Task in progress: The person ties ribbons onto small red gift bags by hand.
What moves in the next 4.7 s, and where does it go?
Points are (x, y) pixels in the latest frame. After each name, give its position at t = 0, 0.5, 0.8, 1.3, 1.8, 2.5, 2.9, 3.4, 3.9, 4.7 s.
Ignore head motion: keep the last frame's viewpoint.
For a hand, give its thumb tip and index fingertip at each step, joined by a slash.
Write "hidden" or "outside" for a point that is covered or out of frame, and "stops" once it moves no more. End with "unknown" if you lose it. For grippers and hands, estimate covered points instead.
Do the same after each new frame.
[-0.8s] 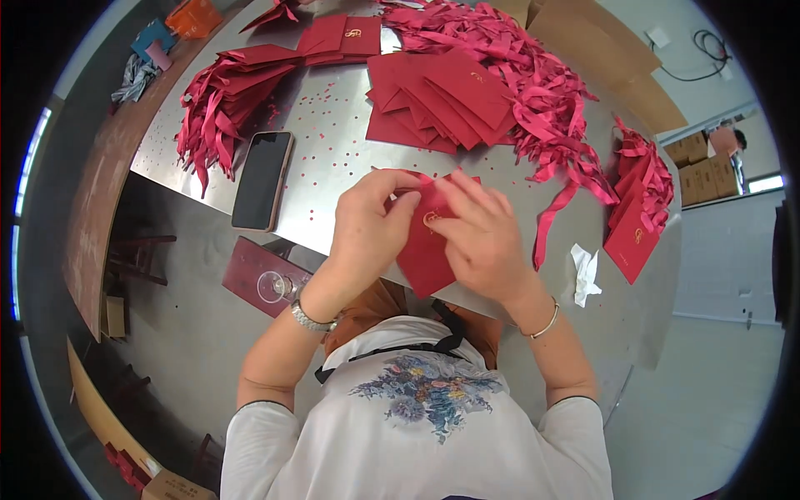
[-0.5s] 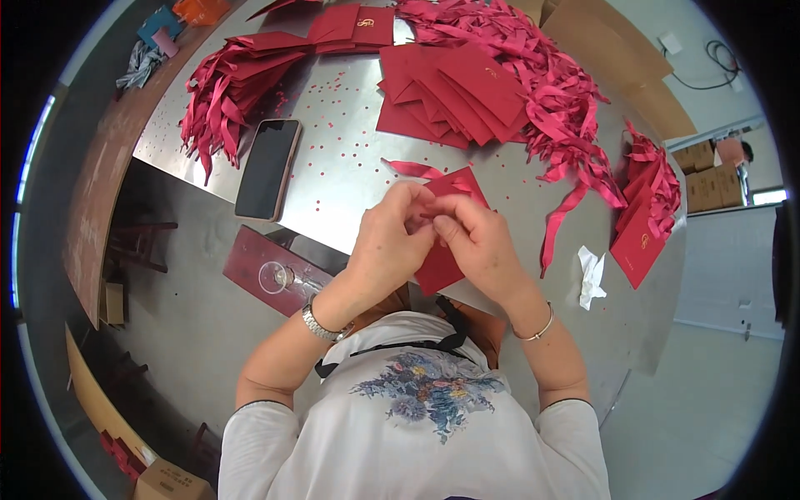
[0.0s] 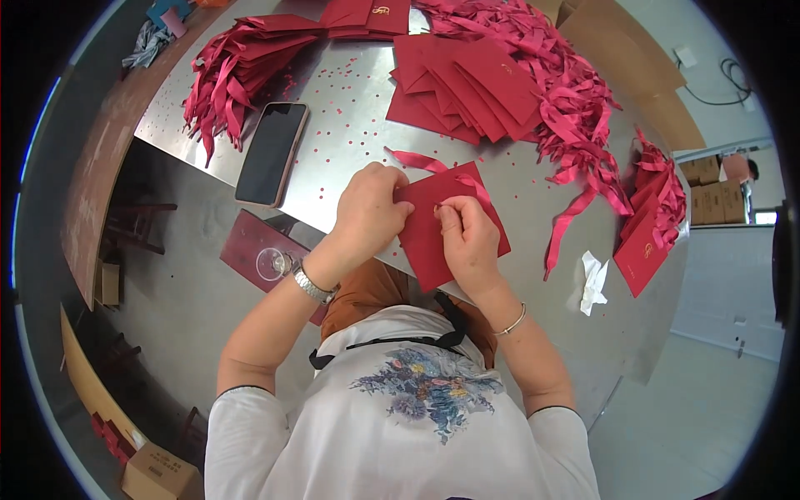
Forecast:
small red gift bag with gold logo: (446, 225) (445, 228) (444, 227) (439, 221) (453, 225) (455, 232) (456, 226) (455, 232) (464, 234) (475, 219)
pink satin ribbon: (440, 167) (439, 172) (434, 172) (432, 166) (450, 166) (447, 174) (456, 169) (456, 173) stops
left hand: (405, 204)/(398, 184) (405, 212)/(408, 200) (398, 206)/(401, 193) (401, 209)/(405, 203) (410, 206)/(416, 200) (413, 214)/(417, 207) (416, 210)/(420, 200) (418, 210)/(424, 205) stops
right hand: (441, 208)/(443, 206) (449, 210)/(451, 208) (425, 210)/(431, 209) (422, 206)/(430, 208) (421, 209)/(433, 215) (429, 211)/(435, 213) (441, 210)/(444, 209) (437, 212)/(441, 210) stops

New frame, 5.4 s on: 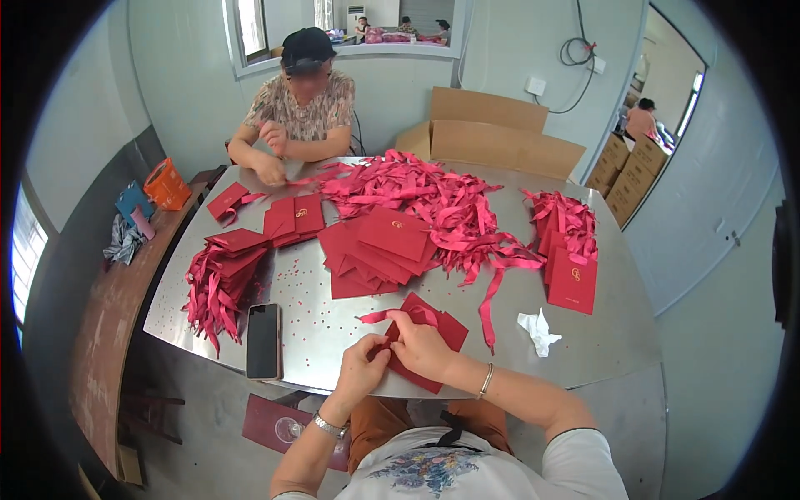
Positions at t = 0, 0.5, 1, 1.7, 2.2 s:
small red gift bag with gold logo: (422, 341) (431, 349) (437, 351) (430, 348) (429, 349)
pink satin ribbon: (395, 315) (411, 323) (420, 327) (398, 326) (394, 328)
left hand: (387, 351)/(386, 343) (391, 352)/(395, 346) (398, 357)/(401, 352) (372, 346)/(372, 345) (369, 349)/(377, 332)
right hand: (394, 342)/(393, 334) (401, 356)/(405, 347) (406, 360)/(413, 352) (435, 379)/(451, 336) (436, 379)/(448, 338)

